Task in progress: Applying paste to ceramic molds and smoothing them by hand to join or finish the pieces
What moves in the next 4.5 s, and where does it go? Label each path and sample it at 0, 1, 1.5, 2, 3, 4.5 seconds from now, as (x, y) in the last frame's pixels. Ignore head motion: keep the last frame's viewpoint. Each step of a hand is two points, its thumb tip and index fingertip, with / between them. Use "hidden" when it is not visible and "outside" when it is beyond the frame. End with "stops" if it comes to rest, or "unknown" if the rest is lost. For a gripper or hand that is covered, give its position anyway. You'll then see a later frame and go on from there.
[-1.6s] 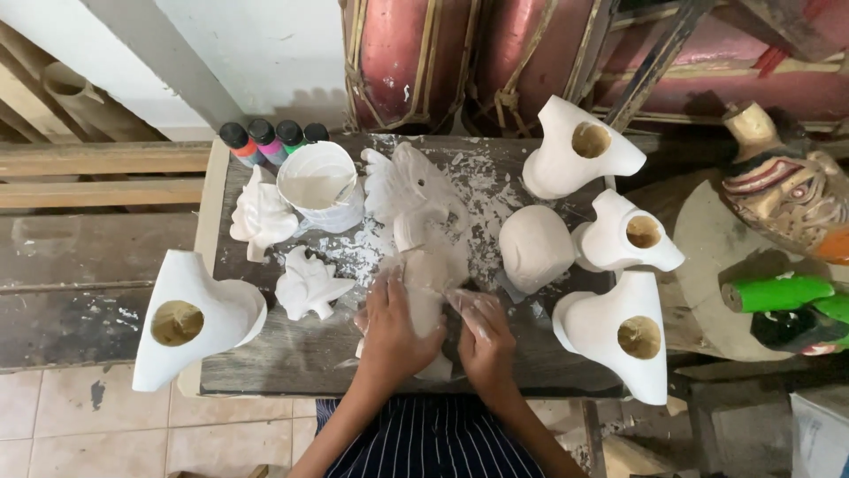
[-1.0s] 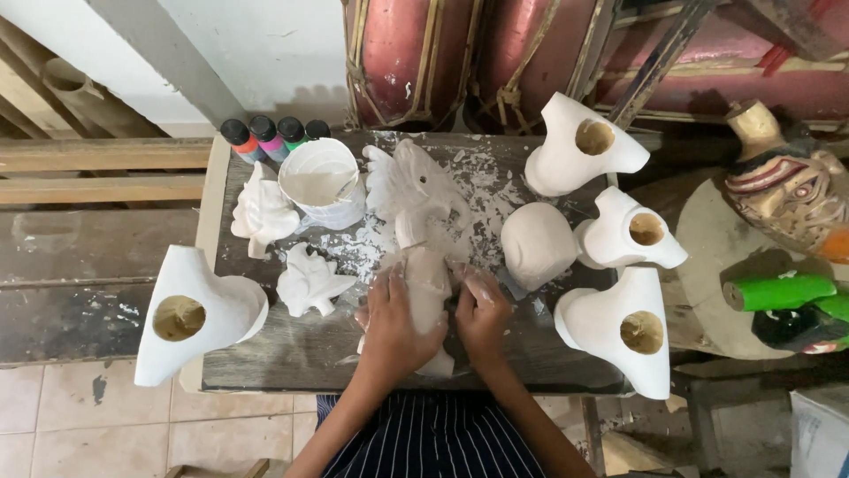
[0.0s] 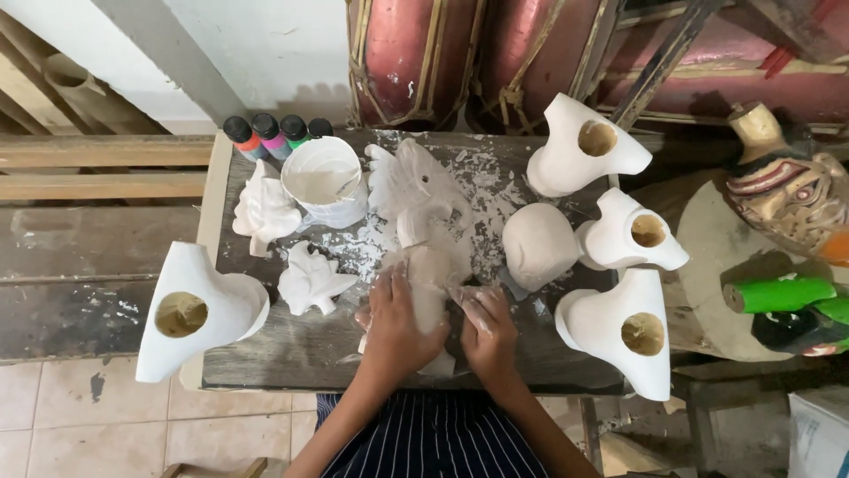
right hand: (465, 296)/(456, 296) (464, 292)/(450, 287) (462, 309)/(455, 303) (462, 282)/(452, 277) (470, 294)/(462, 311) (471, 291)/(463, 295)

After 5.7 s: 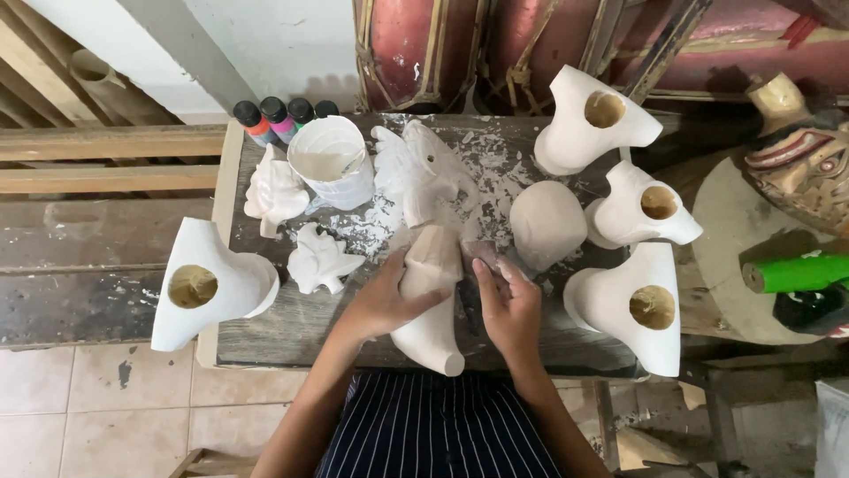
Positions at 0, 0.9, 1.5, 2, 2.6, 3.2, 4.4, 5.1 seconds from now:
small piece of sandpaper: (479, 252) (466, 262) (461, 261) (460, 259) (457, 255) (462, 257) (464, 246) (465, 240)
left hand: (448, 295)/(414, 259) (425, 272)/(418, 257) (451, 295)/(419, 251) (456, 295)/(426, 254) (459, 296)/(425, 248) stops
right hand: (475, 259)/(472, 263) (461, 267)/(458, 253) (462, 267)/(460, 259) (472, 262)/(456, 262) (465, 263)/(447, 258) (471, 262)/(455, 258) (475, 252)/(455, 247) (475, 245)/(457, 241)

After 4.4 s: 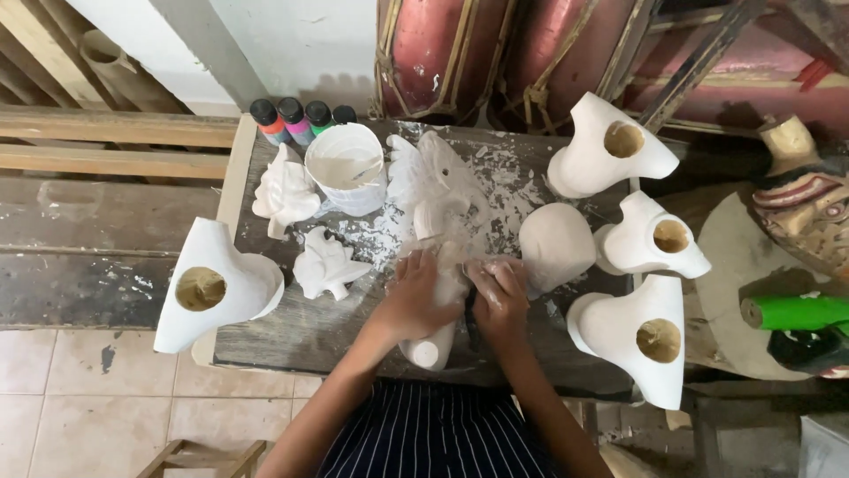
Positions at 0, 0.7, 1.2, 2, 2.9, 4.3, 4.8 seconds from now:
white puppet torso piece: (435, 303) (436, 302) (433, 301) (425, 303) (433, 316) (437, 314) (425, 324)
small piece of sandpaper: (475, 266) (476, 259) (473, 264) (472, 283) (489, 277) (492, 282) (508, 283)
left hand: (468, 316)/(431, 259) (470, 311)/(431, 259) (466, 312)/(428, 255) (458, 300)/(422, 248) (475, 305)/(439, 254) (468, 302)/(438, 257) (465, 293)/(447, 263)
right hand: (486, 273)/(465, 265) (485, 266)/(467, 259) (484, 273)/(464, 262) (482, 283)/(465, 284) (492, 273)/(481, 274) (497, 281)/(481, 275) (508, 280)/(507, 279)

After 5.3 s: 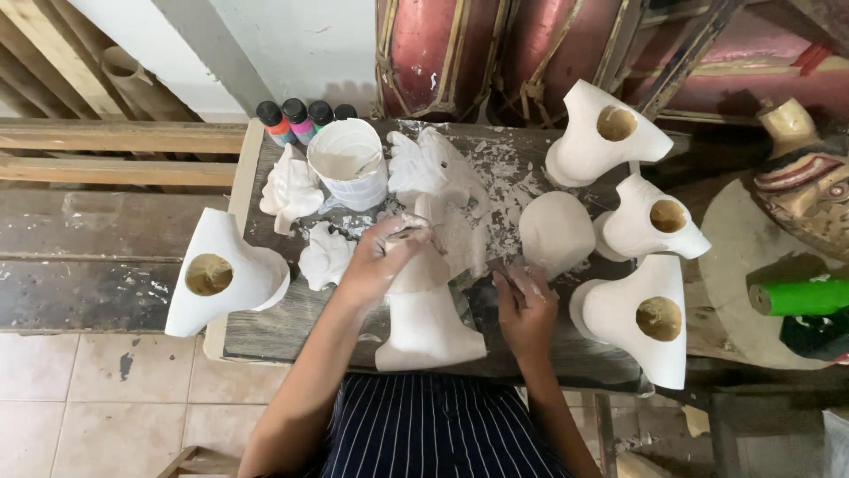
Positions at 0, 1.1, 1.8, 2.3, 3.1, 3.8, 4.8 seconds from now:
white puppet torso piece: (422, 300) (502, 241) (503, 193) (490, 202) (463, 236) (459, 259) (479, 249)
small piece of sandpaper: (509, 270) hidden (487, 290) (487, 290) (492, 275) (537, 297) (516, 253)
left hand: (427, 231)/(431, 225) (421, 206)/(450, 219) (430, 214)/(474, 220) (492, 281)/(457, 258) (459, 302)/(418, 264) (444, 323)/(417, 281) (474, 269)/(462, 249)
right hand: (500, 274)/(503, 271) (447, 275)/(484, 199) (470, 207)/(501, 185) (504, 215)/(488, 211) (473, 291)/(494, 263) (526, 315)/(525, 309) (511, 262)/(507, 253)

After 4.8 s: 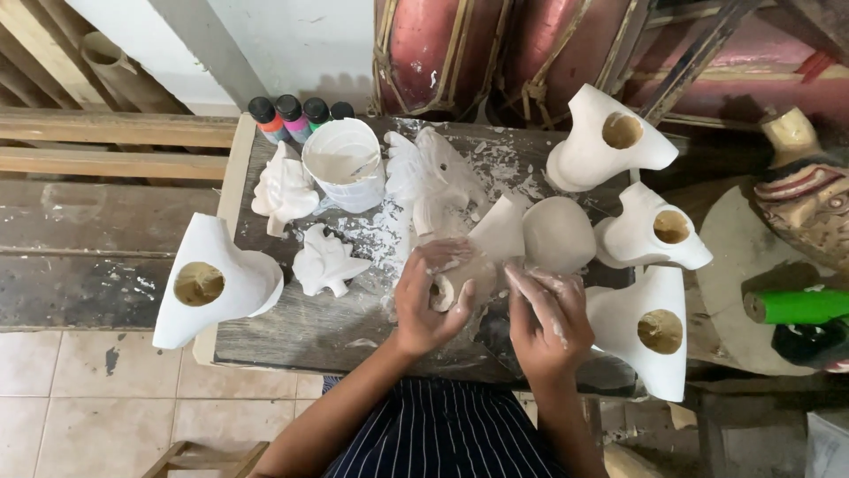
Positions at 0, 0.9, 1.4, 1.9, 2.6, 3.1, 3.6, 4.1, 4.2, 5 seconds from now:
white puppet torso piece: (478, 259) (486, 256) (490, 256) stops
small piece of sandpaper: (520, 272) (523, 270) (527, 258) (534, 263) (529, 258) (536, 266) (528, 261) (530, 252) (527, 254) (533, 262)
left hand: (472, 279)/(460, 258) (471, 279)/(460, 273) (483, 281)/(472, 273) (481, 279)/(472, 270) (480, 281)/(471, 272) (482, 270)/(470, 261) (483, 272)/(474, 261) stops
right hand: (511, 275)/(508, 267) (522, 286)/(501, 281) (527, 276)/(507, 267) (531, 281)/(509, 274) (530, 272)/(510, 265) (529, 281)/(510, 278) (533, 274)/(506, 268) (530, 264)/(509, 259) (529, 268)/(505, 263) (532, 277)/(515, 275)

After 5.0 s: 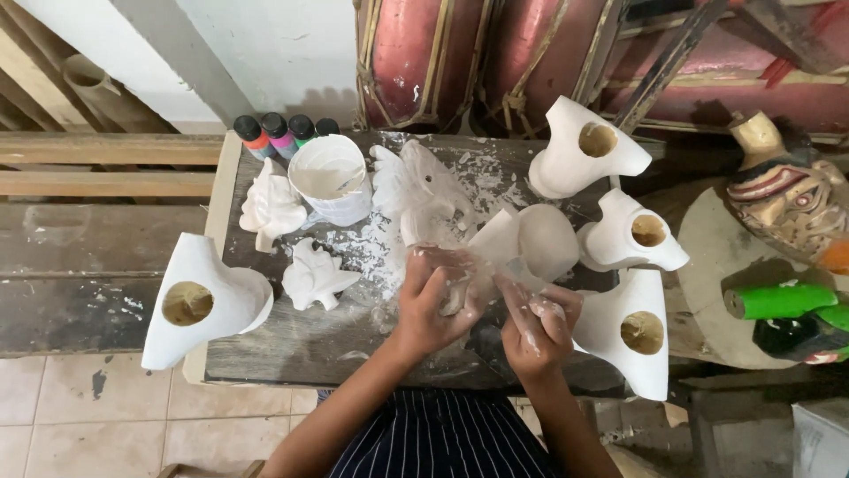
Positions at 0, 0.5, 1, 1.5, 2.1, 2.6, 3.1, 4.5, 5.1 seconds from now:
small piece of sandpaper: (517, 274) (519, 273) (517, 272) (513, 267) (511, 268) (519, 276) (508, 259) (514, 280) (514, 278)

